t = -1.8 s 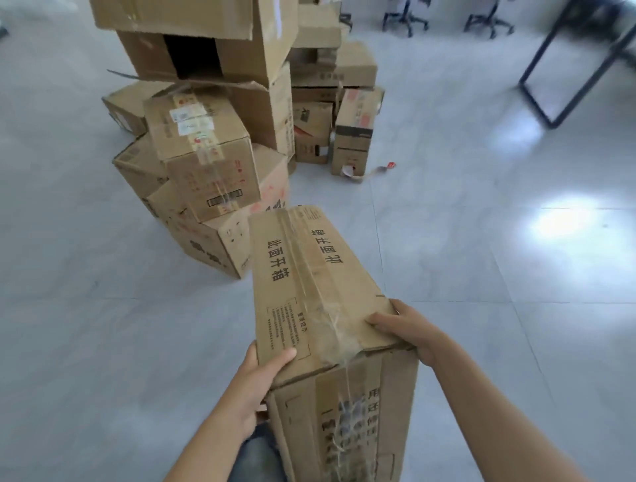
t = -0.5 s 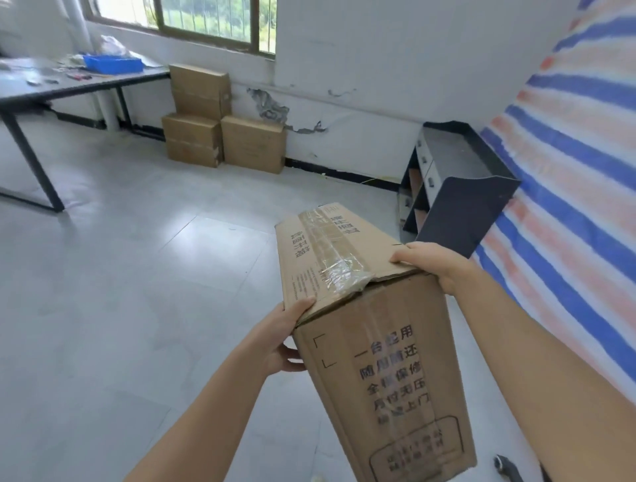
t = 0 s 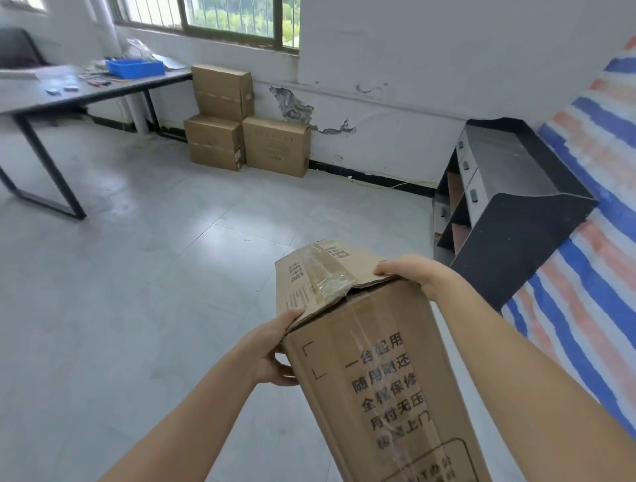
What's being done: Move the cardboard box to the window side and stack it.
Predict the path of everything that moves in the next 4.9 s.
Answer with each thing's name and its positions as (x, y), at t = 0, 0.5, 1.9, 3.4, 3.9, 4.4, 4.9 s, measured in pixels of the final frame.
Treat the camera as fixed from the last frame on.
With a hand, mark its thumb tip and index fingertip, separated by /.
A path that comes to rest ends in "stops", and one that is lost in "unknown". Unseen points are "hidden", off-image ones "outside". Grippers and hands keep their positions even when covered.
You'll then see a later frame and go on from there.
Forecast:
long taped cardboard box marked 此面开箱: (370, 358) (265, 236) (267, 120) (261, 100) (261, 111) (275, 127) (270, 129)
left hand: (306, 313)/(306, 330) (226, 223)/(229, 238) (246, 115)/(248, 120) (252, 101)/(253, 106) (271, 112)/(268, 122) (291, 137)/(289, 136) (270, 138)/(271, 139)
right hand: (369, 270)/(377, 277) (266, 193)/(279, 201) (272, 102)/(274, 105) (265, 91)/(266, 96) (281, 112)/(279, 113) (303, 130)/(308, 128) (295, 135)/(303, 135)

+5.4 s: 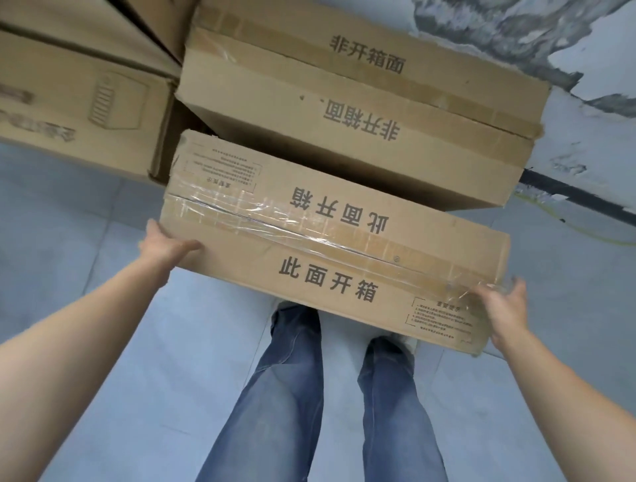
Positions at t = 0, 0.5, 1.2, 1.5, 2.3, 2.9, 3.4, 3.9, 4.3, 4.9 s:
long taped cardboard box marked 此面开箱: (333, 241) (331, 215) (306, 187) (301, 187) (289, 225) (289, 225) (289, 225) hidden hidden hidden
left hand: (202, 240)/(171, 227) (204, 206)/(170, 191) (179, 184)/(137, 163) (177, 198)/(133, 173) (246, 275)/(267, 270) outside outside outside outside outside
right hand: (462, 287)/(508, 274) (477, 266)/(495, 250) (435, 235)/(466, 226) (416, 265)/(455, 239) (494, 443)/(513, 400) outside outside outside outside outside

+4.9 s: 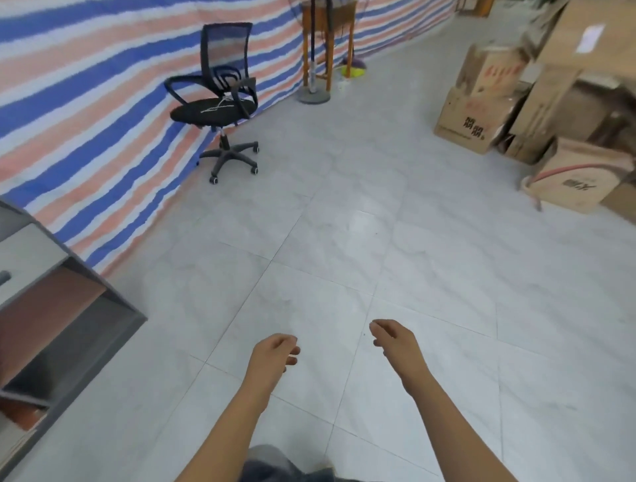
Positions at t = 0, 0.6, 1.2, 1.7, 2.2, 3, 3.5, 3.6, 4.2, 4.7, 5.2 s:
left hand: (293, 339)/(300, 342) (361, 199)/(366, 201) (380, 160)/(383, 164) (405, 120)/(410, 120) (414, 87)/(417, 87) (490, 82)/(492, 82) (532, 91)/(534, 92) (544, 92)/(547, 92) (626, 100)/(628, 100) outside outside
right hand: (369, 324)/(366, 324) (425, 223)/(422, 229) (426, 175)/(425, 179) (445, 124)/(444, 127) (447, 102)/(446, 106) (526, 90)/(526, 95) (560, 107)/(559, 113) (571, 108)/(571, 114) outside outside outside

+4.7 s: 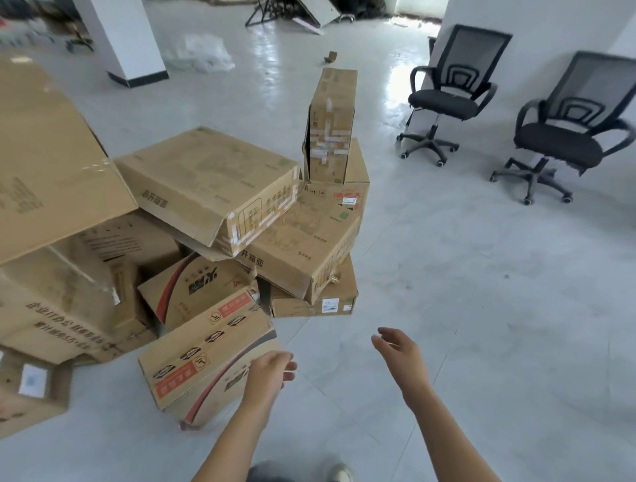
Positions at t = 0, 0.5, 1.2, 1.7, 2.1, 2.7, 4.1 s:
cardboard box with computer tower print and white tape: (332, 124) (332, 124) (332, 124) (332, 124) (332, 124) (330, 123) (356, 102)
left hand: (287, 357)/(296, 361) (325, 253)/(332, 252) (384, 168)/(390, 167) (405, 147)/(409, 148) (369, 117)/(360, 124) (343, 103)/(340, 109) (422, 46)/(424, 44)
right hand: (373, 336)/(374, 329) (392, 259)/(392, 259) (433, 176)/(433, 178) (443, 148)/(441, 151) (418, 121)/(415, 124) (363, 70)/(360, 71) (346, 32)/(342, 35)

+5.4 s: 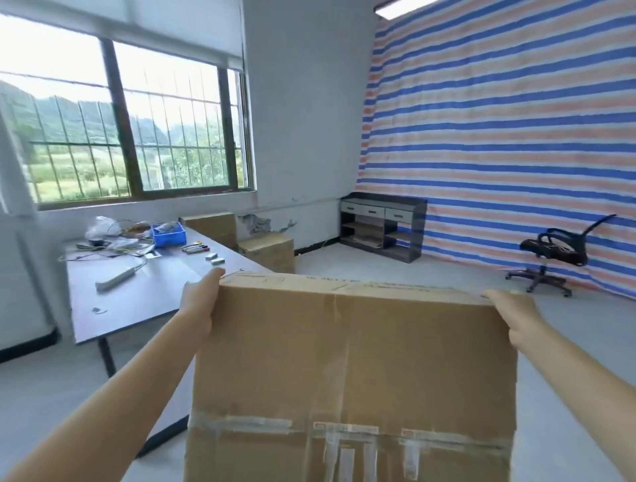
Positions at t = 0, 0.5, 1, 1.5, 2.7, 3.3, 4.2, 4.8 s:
cardboard box with computer tower print and white tape: (353, 378) (365, 320) (355, 292) (370, 264) (337, 237) (305, 227) (254, 225) (232, 216)
left hand: (220, 266)/(211, 278) (276, 272)/(270, 279) (291, 259)/(284, 265) (324, 240)/(317, 245) (302, 224)/(297, 229) (278, 220)/(277, 222) (227, 218)/(230, 219) (213, 211)/(209, 214)
right hand: (478, 290)/(483, 298) (448, 265)/(450, 270) (414, 250)/(416, 254) (414, 232)/(415, 235) (365, 215)/(366, 217) (326, 210)/(327, 212) (274, 210)/(275, 214) (252, 207)/(253, 209)

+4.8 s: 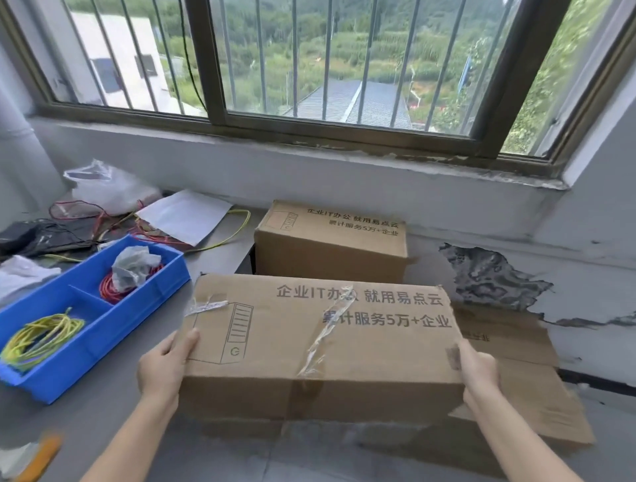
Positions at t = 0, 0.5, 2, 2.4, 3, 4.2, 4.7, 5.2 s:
cardboard box with computer tower print and white tape: (320, 348) (332, 286) (308, 274) (318, 270) (316, 269) hidden hidden hidden
left hand: (198, 327)/(190, 323) (247, 267)/(238, 266) unknown
right hand: (456, 342)/(450, 357) (429, 306)/(428, 303) (400, 299)/(400, 293) (402, 289)/(401, 289) (400, 291)/(423, 289) outside outside unknown

